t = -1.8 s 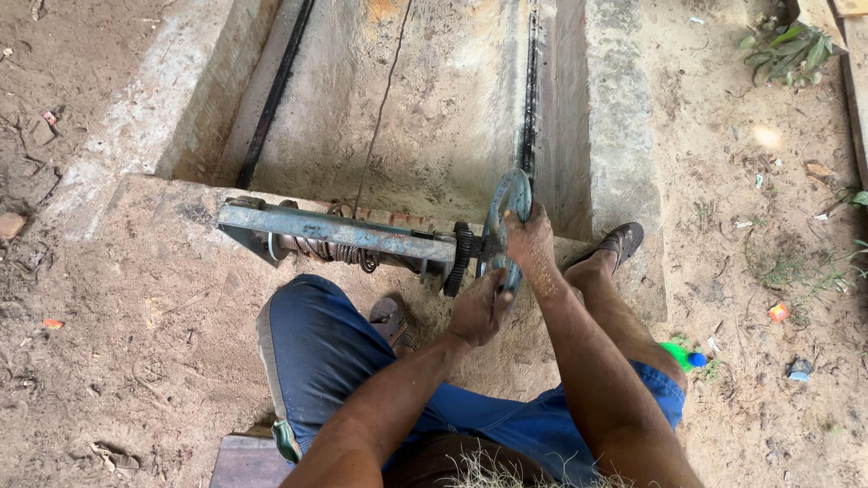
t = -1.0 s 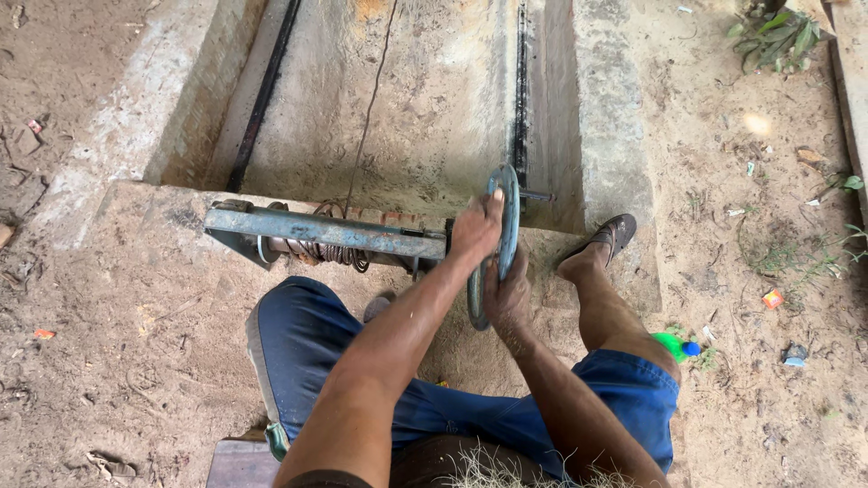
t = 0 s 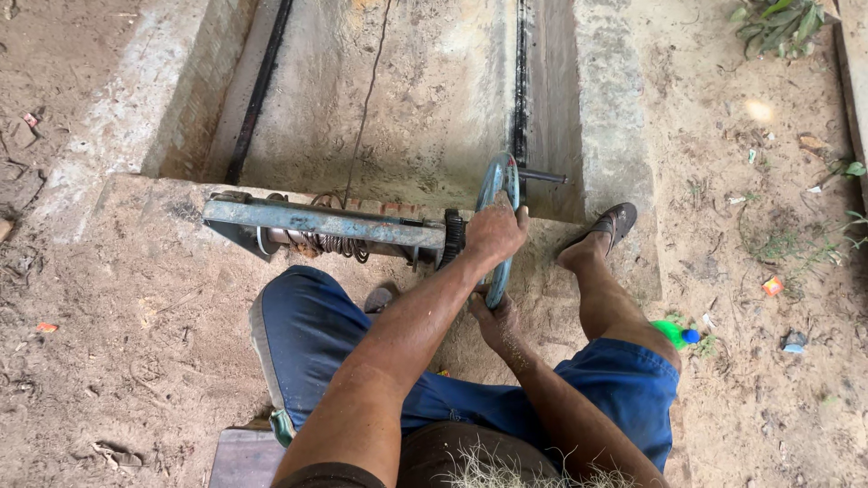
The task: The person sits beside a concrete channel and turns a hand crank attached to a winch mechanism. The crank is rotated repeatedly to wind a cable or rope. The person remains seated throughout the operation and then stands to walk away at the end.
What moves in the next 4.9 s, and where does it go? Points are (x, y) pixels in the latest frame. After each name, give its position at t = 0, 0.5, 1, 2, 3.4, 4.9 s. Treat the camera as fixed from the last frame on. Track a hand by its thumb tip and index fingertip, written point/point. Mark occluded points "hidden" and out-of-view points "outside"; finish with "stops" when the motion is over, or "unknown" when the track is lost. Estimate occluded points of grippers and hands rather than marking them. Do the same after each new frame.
left hand: (526, 209)/(506, 223) (521, 254)/(501, 228) (518, 290)/(495, 253) (475, 236)/(471, 232) (518, 237)/(487, 217) (490, 319)/(487, 307)
right hand: (474, 297)/(474, 290) (468, 323)/(469, 312) (528, 196)/(521, 212) (494, 257)/(512, 244) (464, 311)/(464, 312) (494, 224)/(504, 214)

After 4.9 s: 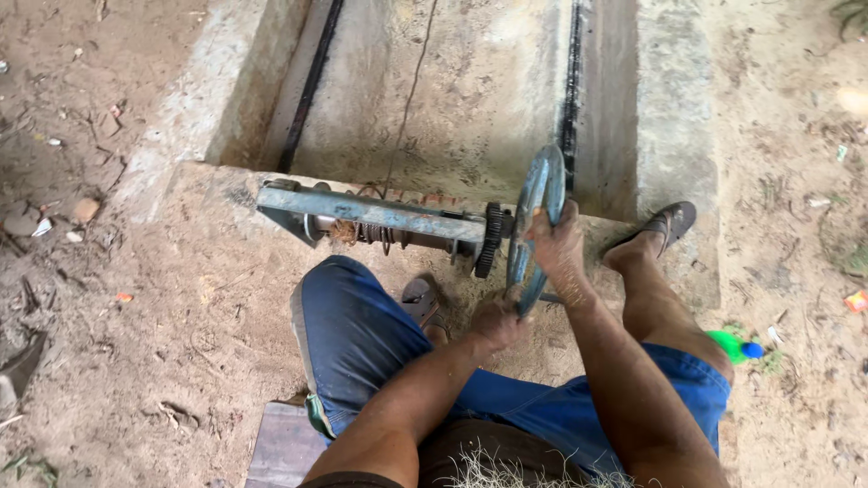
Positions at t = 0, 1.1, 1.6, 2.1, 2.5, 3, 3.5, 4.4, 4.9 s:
left hand: (533, 308)/(530, 296) (560, 177)/(538, 195) (560, 208)/(540, 217) (557, 239)/(533, 221) (551, 261)/(527, 222) (552, 274)/(530, 236) (548, 294)/(527, 252) (523, 221)/(521, 216) (576, 172)/(549, 189)
right hand: (541, 211)/(553, 201) (521, 274)/(526, 260) (545, 268)/(518, 271) (579, 249)/(542, 258) (569, 196)/(555, 203) (534, 180)/(542, 185) (537, 199)/(550, 195) (535, 248)/(543, 235) (533, 254)/(541, 249)

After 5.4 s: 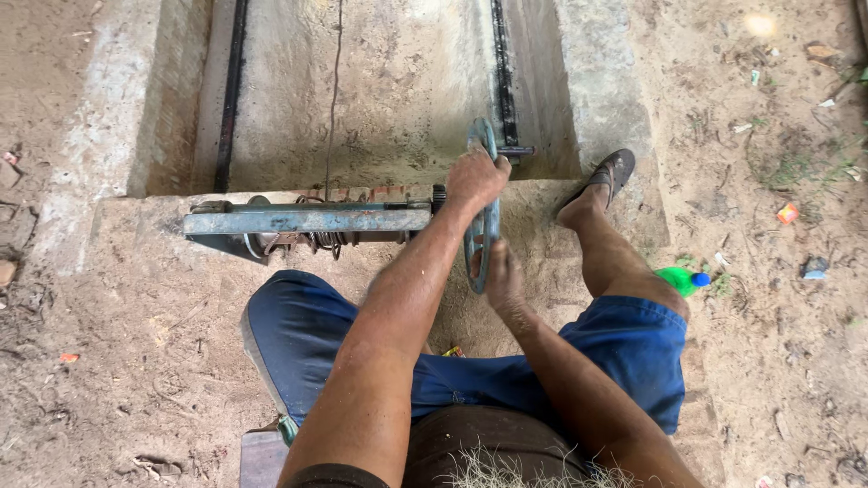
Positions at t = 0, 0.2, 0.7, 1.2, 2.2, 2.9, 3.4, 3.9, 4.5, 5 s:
blue metal winch handwheel with crank handle: (481, 205) (479, 206) (484, 208) (484, 204) (487, 203) (484, 197) (486, 197) (494, 190) (470, 185) (459, 187)
left hand: (502, 154)/(489, 170) (505, 166)/(487, 185) (505, 207)/(477, 180) (507, 244)/(480, 211) (468, 221)/(472, 216) (497, 121)/(475, 143) (503, 136)/(490, 148) (520, 165)/(499, 169) (506, 208)/(482, 188) (491, 247)/(477, 239)
right hand: (499, 238)/(477, 242) (526, 212)/(492, 225) (485, 140)/(502, 137) (476, 140)/(483, 146) (487, 184)/(504, 166) (480, 234)/(496, 213) (477, 257)/(485, 249) (476, 276)/(483, 273) (512, 236)/(509, 233) (451, 136)/(454, 139)

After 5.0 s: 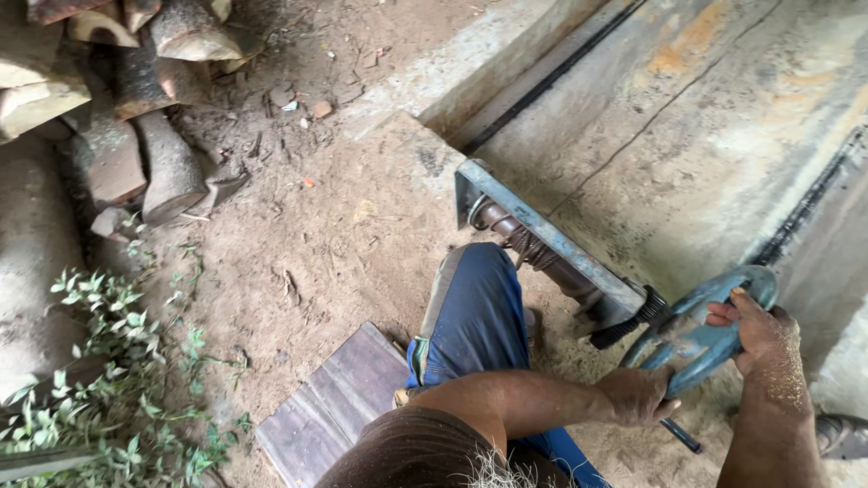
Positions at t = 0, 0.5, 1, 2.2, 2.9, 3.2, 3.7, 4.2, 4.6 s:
blue metal winch handwheel with crank handle: (697, 333) (707, 335) (708, 330) (727, 353) (729, 351) (725, 357) (726, 356) (728, 355) (720, 351)
left hand: (680, 405)/(666, 386) (636, 415)/(632, 398) (706, 311)/(689, 316) (767, 377)/(735, 356) (717, 414)/(711, 361) (702, 420)/(703, 371) (677, 409)/(676, 381) (715, 324)/(702, 325) (781, 319)/(726, 330)
right hand: (736, 291)/(730, 295) (722, 330)/(732, 327) (687, 358)/(713, 360) (756, 385)/(756, 386) (771, 307)/(779, 315) (753, 316)/(752, 323) (734, 348)/(758, 348) (708, 371)/(734, 370) (691, 377)/(726, 379)

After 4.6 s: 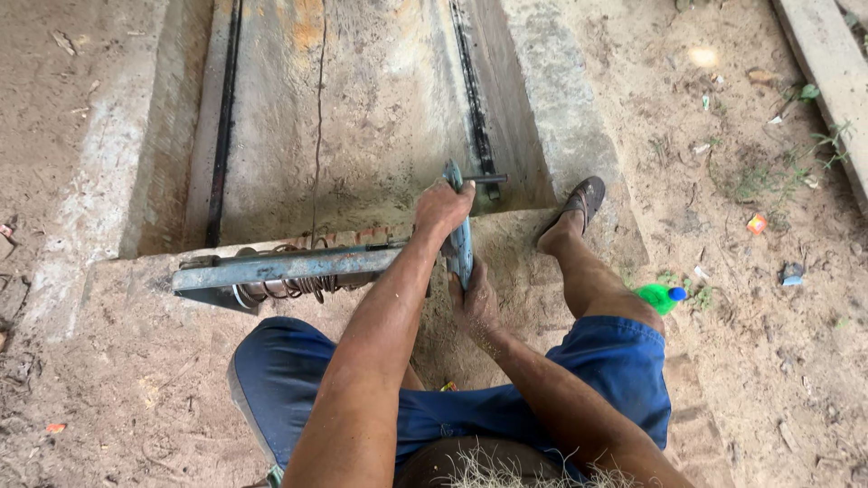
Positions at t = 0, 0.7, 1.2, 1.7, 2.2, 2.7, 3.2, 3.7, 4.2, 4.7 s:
left hand: (468, 179)/(455, 213) (474, 204)/(460, 224) (477, 233)/(459, 229) (480, 284)/(452, 255) (481, 303)/(452, 275) (445, 279)/(457, 287) (448, 189)/(431, 189) (474, 193)/(460, 216) (473, 217)/(458, 230) (469, 251)/(445, 234)
right hand: (455, 275)/(472, 254) (451, 296)/(453, 287) (478, 324)/(471, 316) (483, 202)/(486, 200) (445, 206)/(461, 193) (457, 235)/(475, 202) (459, 252)/(482, 221) (456, 272)/(482, 239) (455, 309)/(482, 264) (489, 221)/(487, 214)

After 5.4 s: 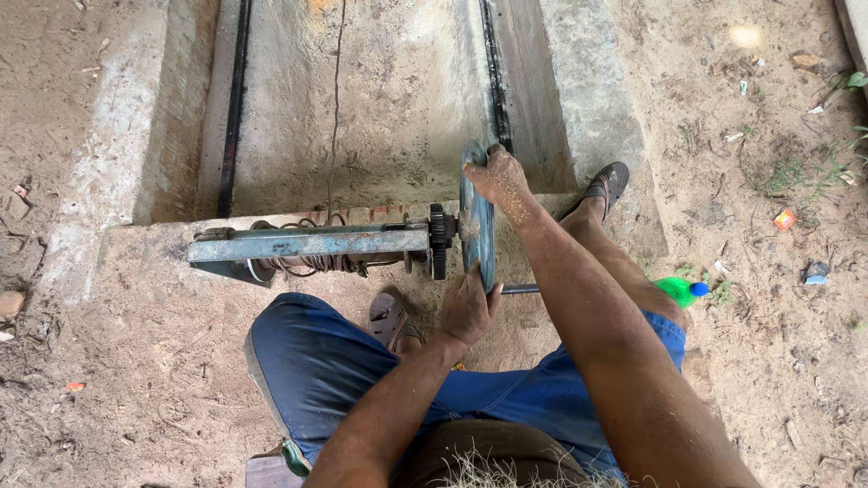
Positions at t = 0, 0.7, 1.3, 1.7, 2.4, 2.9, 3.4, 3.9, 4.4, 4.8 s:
left hand: (502, 286)/(485, 264) (485, 309)/(487, 283) (453, 201)/(459, 203) (498, 147)/(478, 172) (496, 183)/(466, 167) (502, 224)/(474, 195) (500, 254)/(468, 222) (499, 267)/(470, 232) (466, 260)/(451, 240) (454, 194)/(451, 190)
right hand: (471, 169)/(490, 157) (477, 203)/(490, 183) (476, 244)/(487, 227) (474, 250)/(488, 232) (504, 238)/(482, 246) (504, 219)/(481, 236) (472, 155)/(477, 161) (465, 178)/(485, 166) (472, 208)/(491, 186) (479, 227)/(493, 203)

